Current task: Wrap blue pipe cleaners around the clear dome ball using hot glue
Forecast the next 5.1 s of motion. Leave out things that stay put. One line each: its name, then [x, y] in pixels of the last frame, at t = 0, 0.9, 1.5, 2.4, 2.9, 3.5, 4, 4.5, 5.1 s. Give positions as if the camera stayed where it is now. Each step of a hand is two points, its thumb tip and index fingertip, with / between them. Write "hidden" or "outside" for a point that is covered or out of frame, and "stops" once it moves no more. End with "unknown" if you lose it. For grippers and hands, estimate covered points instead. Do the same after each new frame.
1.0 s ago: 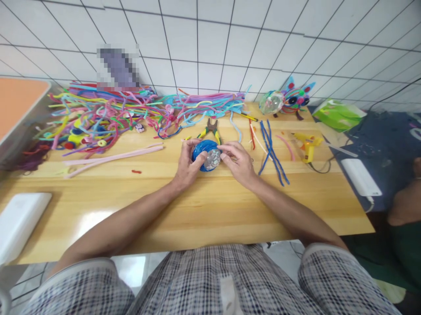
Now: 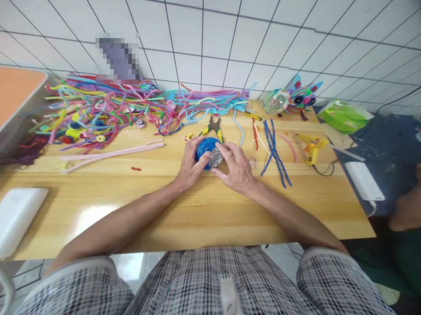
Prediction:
right hand: [212, 168]/[214, 143] [218, 163]/[217, 158] [238, 151]/[234, 160] [213, 171]/[217, 139] [215, 167]/[217, 144] [209, 171]/[216, 144] stops

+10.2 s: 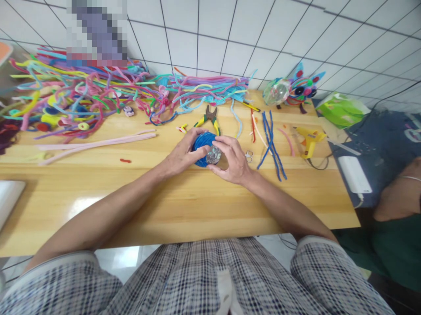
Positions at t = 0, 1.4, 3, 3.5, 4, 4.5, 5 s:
yellow hot glue gun: [312, 136] [312, 136] [312, 140] [287, 132] [248, 145] stops
left hand: [209, 149]/[207, 134] [205, 151]/[210, 148] stops
right hand: [208, 166]/[210, 142] [206, 167]/[209, 142] [297, 149]/[306, 149] [271, 138]/[274, 148] [241, 152]/[249, 163] [237, 154]/[242, 164] [238, 155]/[243, 166]

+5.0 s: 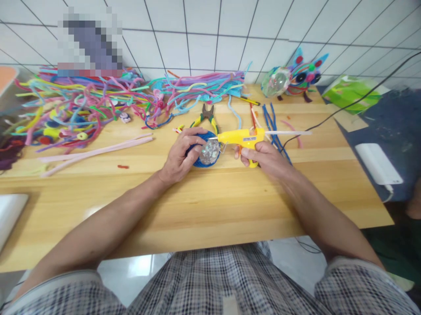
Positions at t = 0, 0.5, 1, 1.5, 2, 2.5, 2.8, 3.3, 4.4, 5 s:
yellow hot glue gun: [245, 140] [244, 140] [246, 141] [247, 141] [247, 142] [247, 142] [247, 143] [247, 144] [255, 143] [303, 133]

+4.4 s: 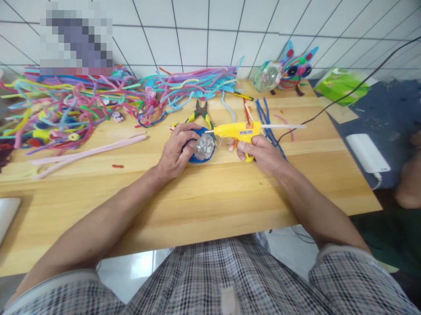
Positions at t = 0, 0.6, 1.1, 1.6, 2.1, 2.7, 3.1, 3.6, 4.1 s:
yellow hot glue gun: [241, 133] [289, 125] [311, 121] stops
small metal scissors: hidden [242, 147] [242, 147] [234, 149] [225, 144] [213, 143] stops

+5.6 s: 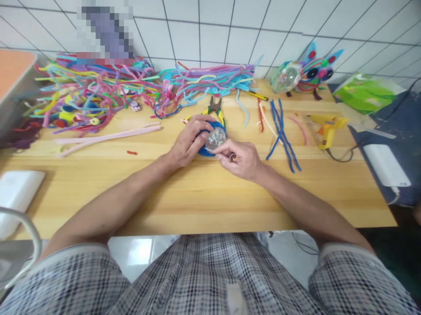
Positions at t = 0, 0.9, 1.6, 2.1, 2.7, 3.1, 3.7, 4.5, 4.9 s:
small metal scissors: [227, 156] [225, 155] [227, 157] [239, 141] [243, 141] stops
right hand: [218, 154]/[214, 155] [220, 152]/[213, 155] [221, 152]/[214, 155] [241, 135]/[238, 134] [209, 152]/[217, 126] [206, 152]/[217, 122] stops

